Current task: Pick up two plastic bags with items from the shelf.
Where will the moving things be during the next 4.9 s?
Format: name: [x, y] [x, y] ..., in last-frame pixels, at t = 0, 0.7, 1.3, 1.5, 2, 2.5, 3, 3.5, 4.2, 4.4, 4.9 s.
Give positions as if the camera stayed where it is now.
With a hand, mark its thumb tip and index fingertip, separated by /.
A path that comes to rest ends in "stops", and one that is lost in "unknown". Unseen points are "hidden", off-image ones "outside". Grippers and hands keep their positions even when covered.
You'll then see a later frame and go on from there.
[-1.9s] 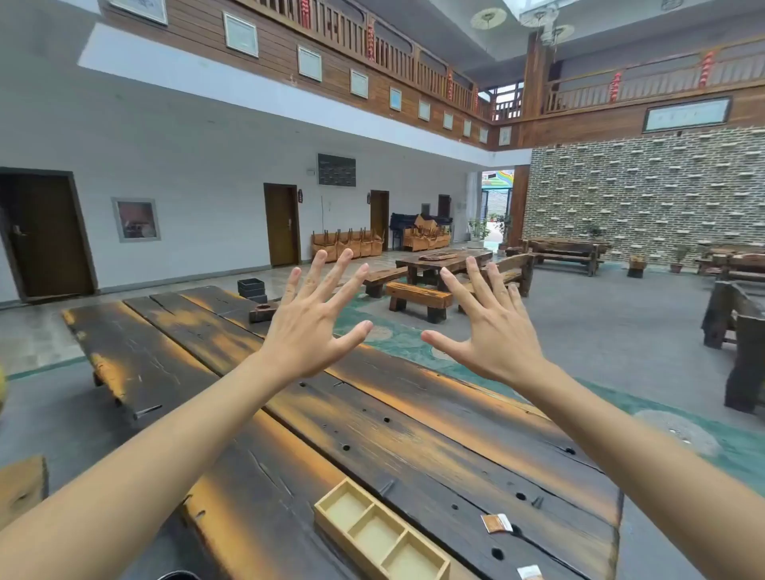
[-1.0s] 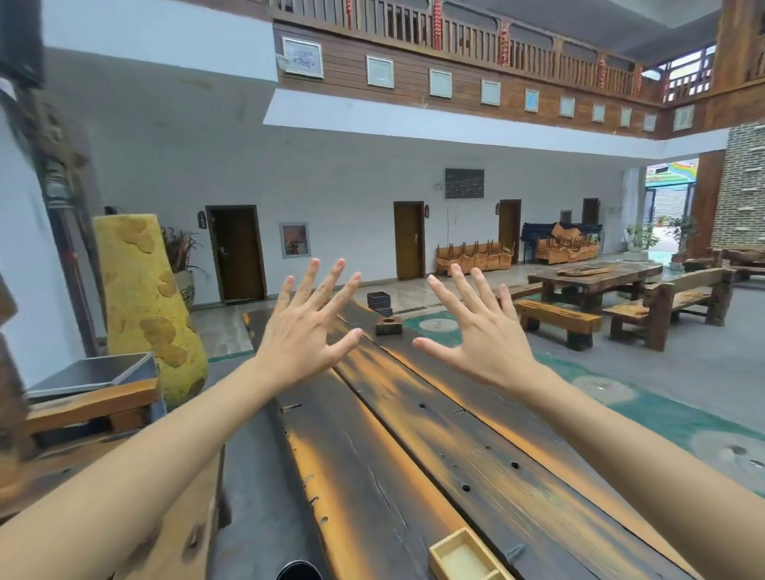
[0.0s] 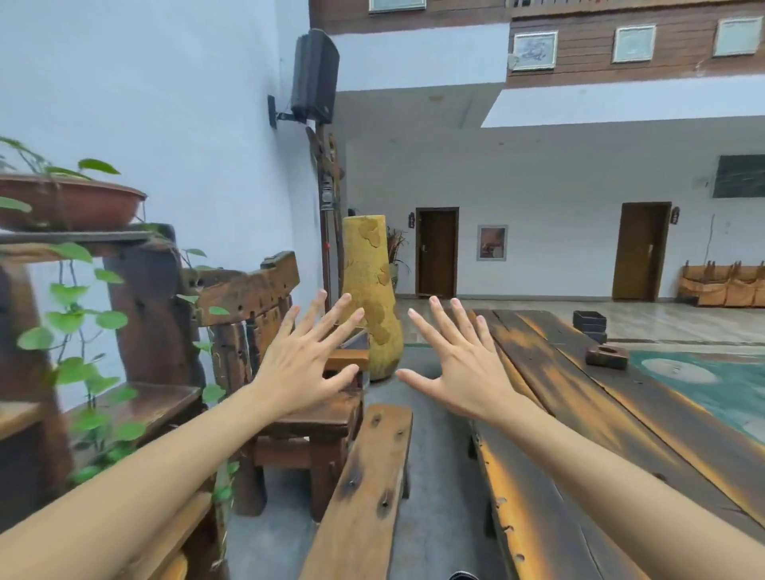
clear zip bag for red packets: hidden outside outside outside outside outside outside outside outside outside [47, 387]
bunch of red packets: hidden outside outside outside outside outside outside outside outside outside [51, 422]
left hand: [355, 365]/[357, 309] [154, 379]/[150, 319] outside outside outside outside outside outside outside outside outside
right hand: [398, 365]/[411, 304] [216, 363]/[231, 306] [88, 360]/[92, 308] [64, 365]/[61, 322] outside outside outside outside outside outside [36, 374]/[51, 368]

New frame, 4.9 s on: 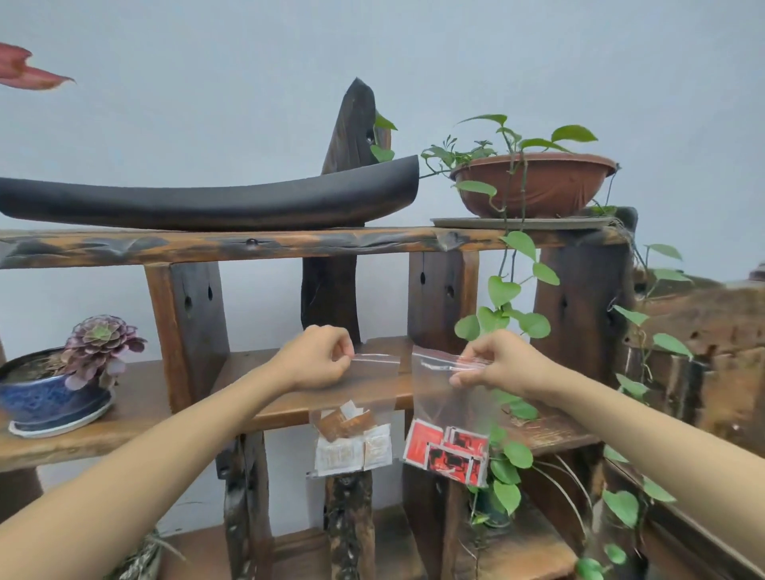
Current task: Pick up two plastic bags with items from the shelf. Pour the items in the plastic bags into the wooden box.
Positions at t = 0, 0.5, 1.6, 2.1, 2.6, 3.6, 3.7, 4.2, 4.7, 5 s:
clear zip bag for red packets: [451, 416] [542, 558] hidden hidden hidden hidden hidden hidden hidden hidden
clear zip bag for white and brown packets: [354, 415] [434, 484] outside hidden hidden hidden hidden hidden hidden hidden
bunch of red packets: [446, 452] outside hidden hidden hidden hidden hidden hidden hidden hidden
bunch of white and brown packets: [351, 440] [429, 508] outside hidden hidden hidden hidden hidden hidden hidden
left hand: [346, 358]/[350, 361] [428, 426]/[431, 432] outside unknown
right hand: [450, 384]/[463, 381] [553, 499]/[558, 504] unknown

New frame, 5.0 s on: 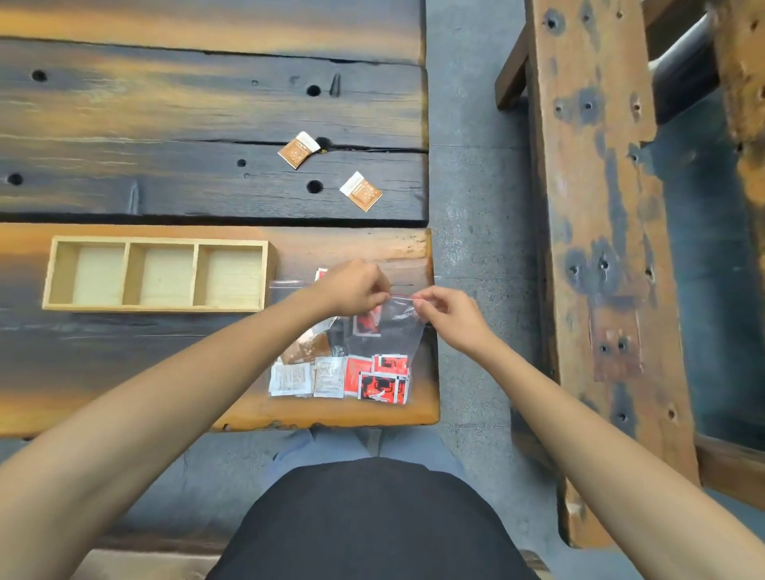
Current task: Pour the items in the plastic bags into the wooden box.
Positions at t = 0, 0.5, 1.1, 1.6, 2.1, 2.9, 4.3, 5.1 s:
clear zip bag for red packets: [382, 349] [372, 347] [274, 377] [172, 409] [147, 411] [140, 408] [191, 305] [206, 307]
bunch of red packets: [378, 378] [376, 358] [291, 374] [202, 371] [187, 374] [186, 387] [249, 338] [246, 322]
left hand: [383, 295]/[379, 304] [365, 322]/[366, 332] [253, 366]/[254, 359] [181, 407]/[184, 398] [146, 412]/[150, 411] [90, 406]/[79, 417] [132, 354]/[185, 341] [193, 344]/[200, 343]
right hand: [416, 303]/[413, 303] [393, 307]/[388, 299] [289, 338]/[296, 336] [175, 399]/[182, 401] [161, 390]/[159, 400] [197, 381]/[196, 388] [211, 380]/[210, 351] [220, 323]/[222, 339]

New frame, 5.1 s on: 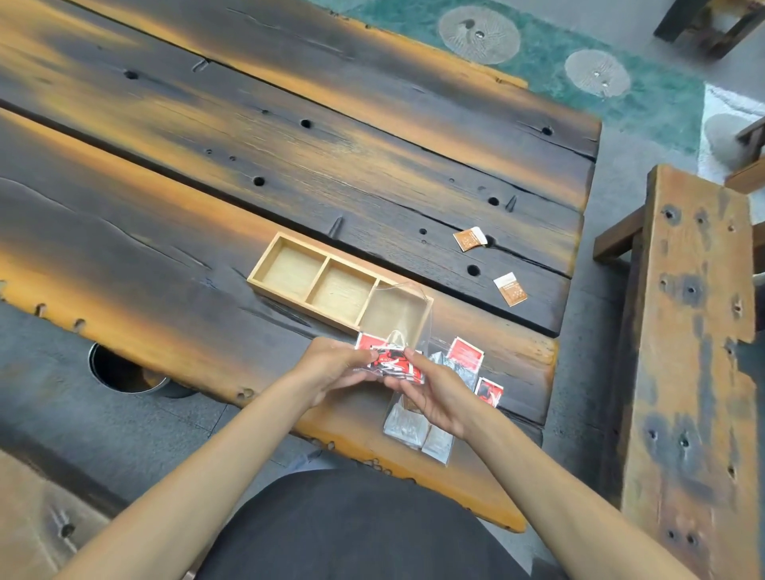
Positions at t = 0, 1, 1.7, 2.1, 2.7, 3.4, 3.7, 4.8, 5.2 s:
clear zip bag for red packets: [394, 335] [391, 331] [379, 349] [387, 372] [406, 375] [309, 334] [229, 294] [183, 284] [189, 286]
bunch of red packets: [390, 358] [395, 312] stops
left hand: [377, 361]/[373, 361] [375, 340]/[375, 331] [366, 346]/[364, 324] [381, 362]/[376, 344] [386, 397]/[379, 387] [257, 357]/[257, 349] [173, 335]/[175, 327] [135, 316]/[123, 324] [168, 278]/[160, 274]
right hand: [403, 353]/[388, 365] [400, 346]/[393, 335] [398, 363]/[393, 359] [427, 327]/[414, 333] [446, 323]/[435, 327] [366, 295]/[365, 299] [288, 255]/[290, 260] [241, 245]/[250, 252] [276, 241]/[295, 233]

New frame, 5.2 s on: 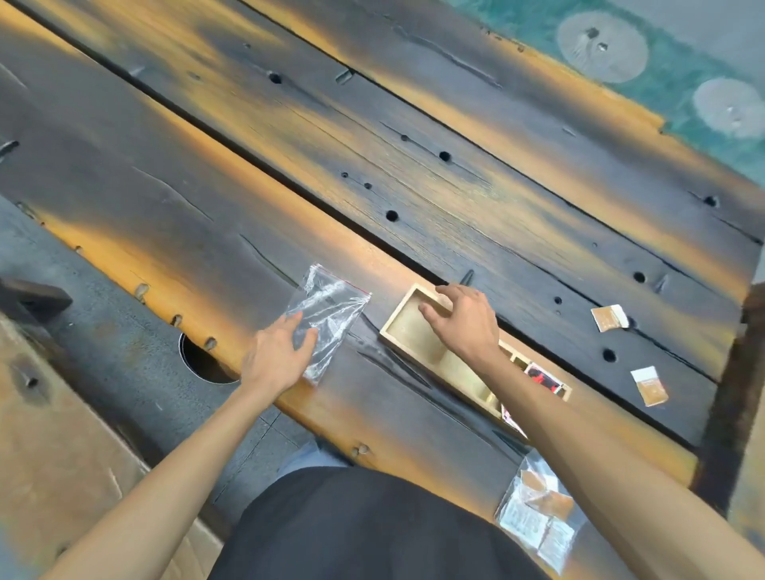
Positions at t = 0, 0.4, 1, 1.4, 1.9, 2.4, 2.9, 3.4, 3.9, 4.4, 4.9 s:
clear zip bag for white and brown packets: [541, 511] [541, 511] [541, 511] [540, 499] [580, 516] [610, 521] [606, 544] [606, 561] [602, 558] [619, 565] outside
bunch of white and brown packets: [538, 518] [538, 518] [538, 518] [530, 512] [574, 532] [592, 528] [596, 562] [600, 577] [596, 555] [598, 555] [631, 575]
left hand: [314, 328]/[299, 314] [476, 380]/[466, 339] [597, 465]/[609, 433] [571, 455]/[579, 446] [619, 497]/[605, 502] [640, 529]/[637, 533] [636, 557]/[631, 554] outside [588, 538]/[586, 542] [629, 566]/[634, 573] outside
right hand: [423, 304]/[436, 291] [553, 385]/[568, 366] [615, 482]/[624, 459] [596, 478]/[606, 459] [631, 497]/[629, 494] [668, 530]/[672, 521] [644, 551]/[632, 542] [637, 569]/[628, 572] outside outside [597, 572]/[602, 490]

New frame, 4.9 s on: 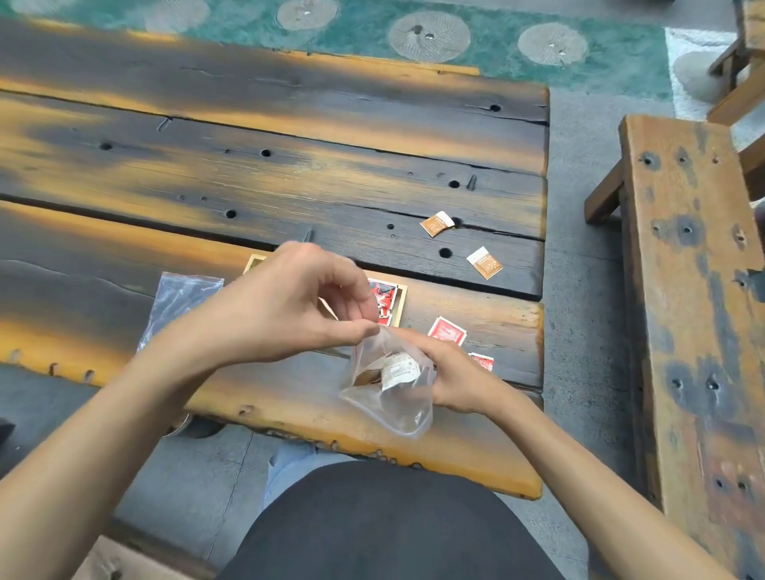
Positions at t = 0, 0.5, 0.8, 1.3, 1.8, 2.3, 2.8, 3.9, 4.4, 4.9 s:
clear zip bag for white and brown packets: [390, 383] [344, 337] [356, 317] [311, 317] [289, 299] [285, 299] [290, 308] [165, 317] [152, 317] [157, 315]
bunch of white and brown packets: [388, 372] [345, 353] [345, 351] [322, 351] [301, 324] [307, 287] [310, 280] [310, 280] hidden hidden
left hand: [371, 330]/[369, 326] [348, 265]/[349, 270] [293, 297]/[322, 309] [304, 350]/[310, 347] [280, 326]/[286, 326] [279, 316]/[286, 310] [271, 321]/[280, 303] [160, 357]/[166, 348] [130, 368]/[128, 371] [133, 360]/[123, 371]
right hand: [389, 391]/[377, 328] [352, 378]/[347, 370] [352, 371]/[350, 350] [322, 341]/[317, 346] [301, 324]/[297, 333] [302, 317]/[302, 323] [310, 316]/[310, 309] [232, 270]/[228, 277] [201, 277]/[208, 282] [207, 281]/[217, 284]

